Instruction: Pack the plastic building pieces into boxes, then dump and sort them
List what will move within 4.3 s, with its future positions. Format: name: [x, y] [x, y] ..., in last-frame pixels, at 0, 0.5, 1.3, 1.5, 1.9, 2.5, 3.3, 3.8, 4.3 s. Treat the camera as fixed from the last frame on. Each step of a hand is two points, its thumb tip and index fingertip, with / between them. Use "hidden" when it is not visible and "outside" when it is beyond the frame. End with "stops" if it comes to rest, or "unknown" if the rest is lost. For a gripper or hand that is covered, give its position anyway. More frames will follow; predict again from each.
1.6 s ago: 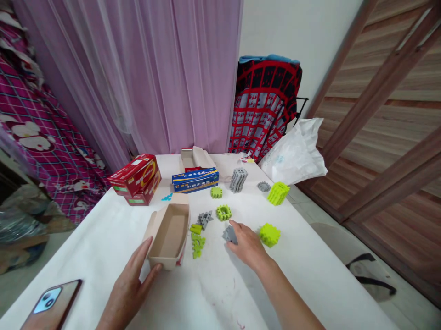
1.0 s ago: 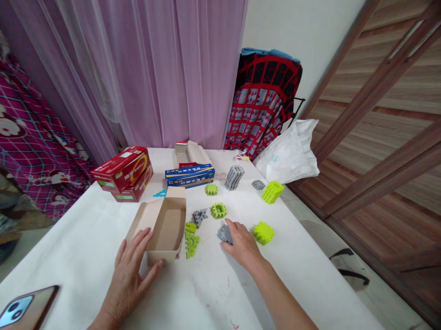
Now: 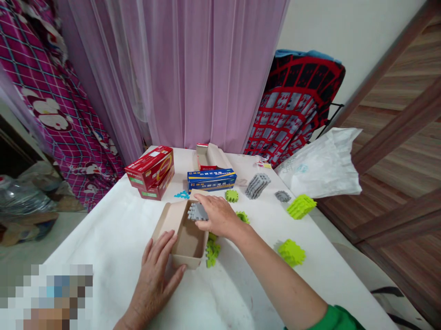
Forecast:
stack of gray square pieces: [262, 180] [262, 180] [259, 179] [258, 178] [259, 173] [193, 232] [187, 240] stops
right hand: [197, 223]/[192, 198] [245, 203]/[237, 196] [254, 179]/[267, 169] [254, 180]/[264, 171] [255, 177]/[261, 166] [193, 243]/[189, 212] [281, 191]/[283, 186] [279, 200]/[278, 196] [284, 197]/[281, 193]

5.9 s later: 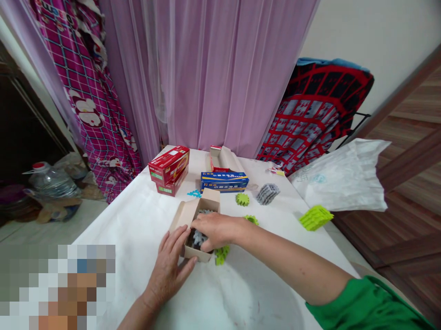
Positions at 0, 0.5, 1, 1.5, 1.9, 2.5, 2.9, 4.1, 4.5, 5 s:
stack of gray square pieces: [271, 189] [271, 189] [271, 189] [271, 189] [271, 189] [271, 188] [267, 187] [208, 212] stops
right hand: [202, 249]/[194, 234] [205, 241]/[203, 243] [208, 239]/[202, 241] [208, 248]/[207, 245] [209, 254]/[208, 247] [272, 187]/[280, 177] [265, 189]/[270, 182] [224, 211]/[220, 201] [265, 191]/[275, 182] [266, 191]/[271, 183]

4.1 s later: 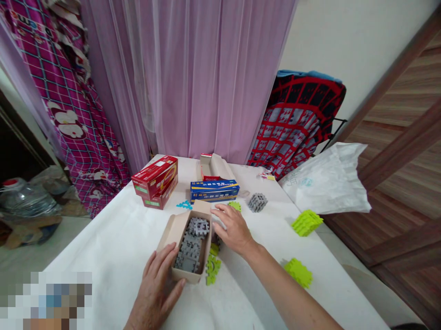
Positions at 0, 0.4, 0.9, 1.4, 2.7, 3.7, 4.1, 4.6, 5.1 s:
stack of gray square pieces: [259, 199] [258, 198] [258, 196] [195, 239] [191, 243] [191, 243] [191, 243] [191, 243] hidden
stack of gray square pieces: hidden hidden hidden [255, 203] [255, 203] [255, 203] [254, 201] [258, 198] [194, 246]
right hand: [214, 224]/[209, 213] [256, 198]/[265, 188] [257, 198]/[261, 190] [198, 252]/[189, 226] [205, 220]/[206, 223] [231, 213]/[227, 213] [251, 201]/[259, 192] [256, 201]/[260, 193] [198, 263]/[188, 233]

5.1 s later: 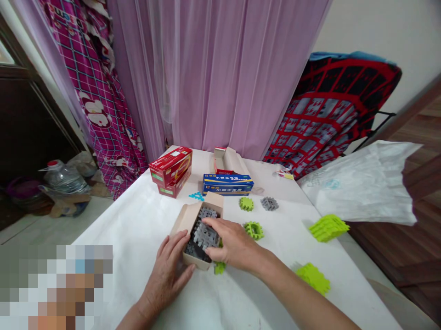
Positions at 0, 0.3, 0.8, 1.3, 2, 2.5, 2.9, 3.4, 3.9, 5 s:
stack of gray square pieces: [205, 236] [202, 243] [199, 242] [198, 242] [200, 241] [200, 241] [200, 241] hidden hidden hidden
stack of gray square pieces: [269, 204] [269, 204] [269, 204] [269, 204] [269, 201] [267, 201] [233, 217] [207, 234] [206, 229] [202, 236]
right hand: [208, 252]/[199, 222] [207, 257]/[200, 227] [210, 250]/[200, 252] [208, 246]/[199, 250] [265, 202]/[275, 194] [267, 205]/[272, 197] [233, 226]/[229, 204] [209, 251]/[203, 220] [209, 221]/[209, 203] [208, 247]/[206, 250]

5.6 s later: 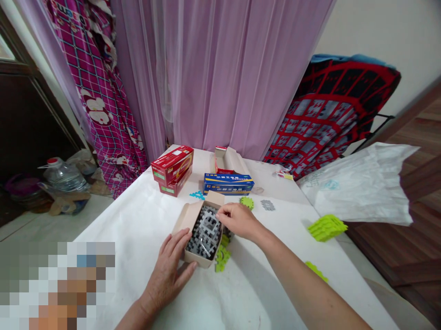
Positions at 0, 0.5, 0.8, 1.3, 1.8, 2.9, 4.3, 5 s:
right hand: [218, 215]/[218, 222] [213, 237]/[212, 230] [210, 243]/[207, 239] [217, 233]/[211, 235] [208, 236]/[207, 233] [212, 228]/[210, 231] [211, 241]/[211, 237] [212, 219]/[211, 220]

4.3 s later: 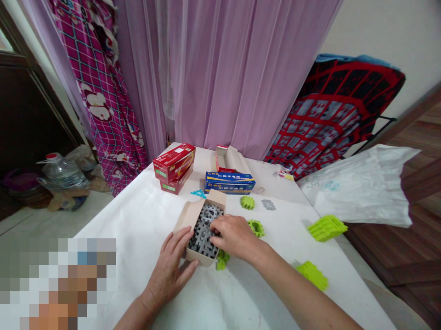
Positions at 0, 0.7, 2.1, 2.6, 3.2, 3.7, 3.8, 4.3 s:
open cardboard box: [204, 232] [204, 233] [204, 233] [204, 234] [201, 230] [197, 232] [195, 233] [189, 238]
stack of gray square pieces: [205, 230] [206, 231] [206, 233] [205, 233] [205, 227] [201, 232] [199, 234] [193, 239]
left hand: [191, 257]/[192, 232] [191, 258]/[193, 233] [190, 258]/[192, 234] [190, 258]/[192, 233] [166, 280]/[165, 256] [171, 253]/[156, 232] [163, 245]/[150, 225] [150, 258]/[139, 233]
right hand: [213, 239]/[212, 235] [213, 217]/[212, 218] [211, 221]/[209, 217] [213, 222]/[208, 224] [224, 194]/[219, 200] [229, 210]/[223, 217] [228, 218]/[220, 221] [246, 218]/[236, 215]

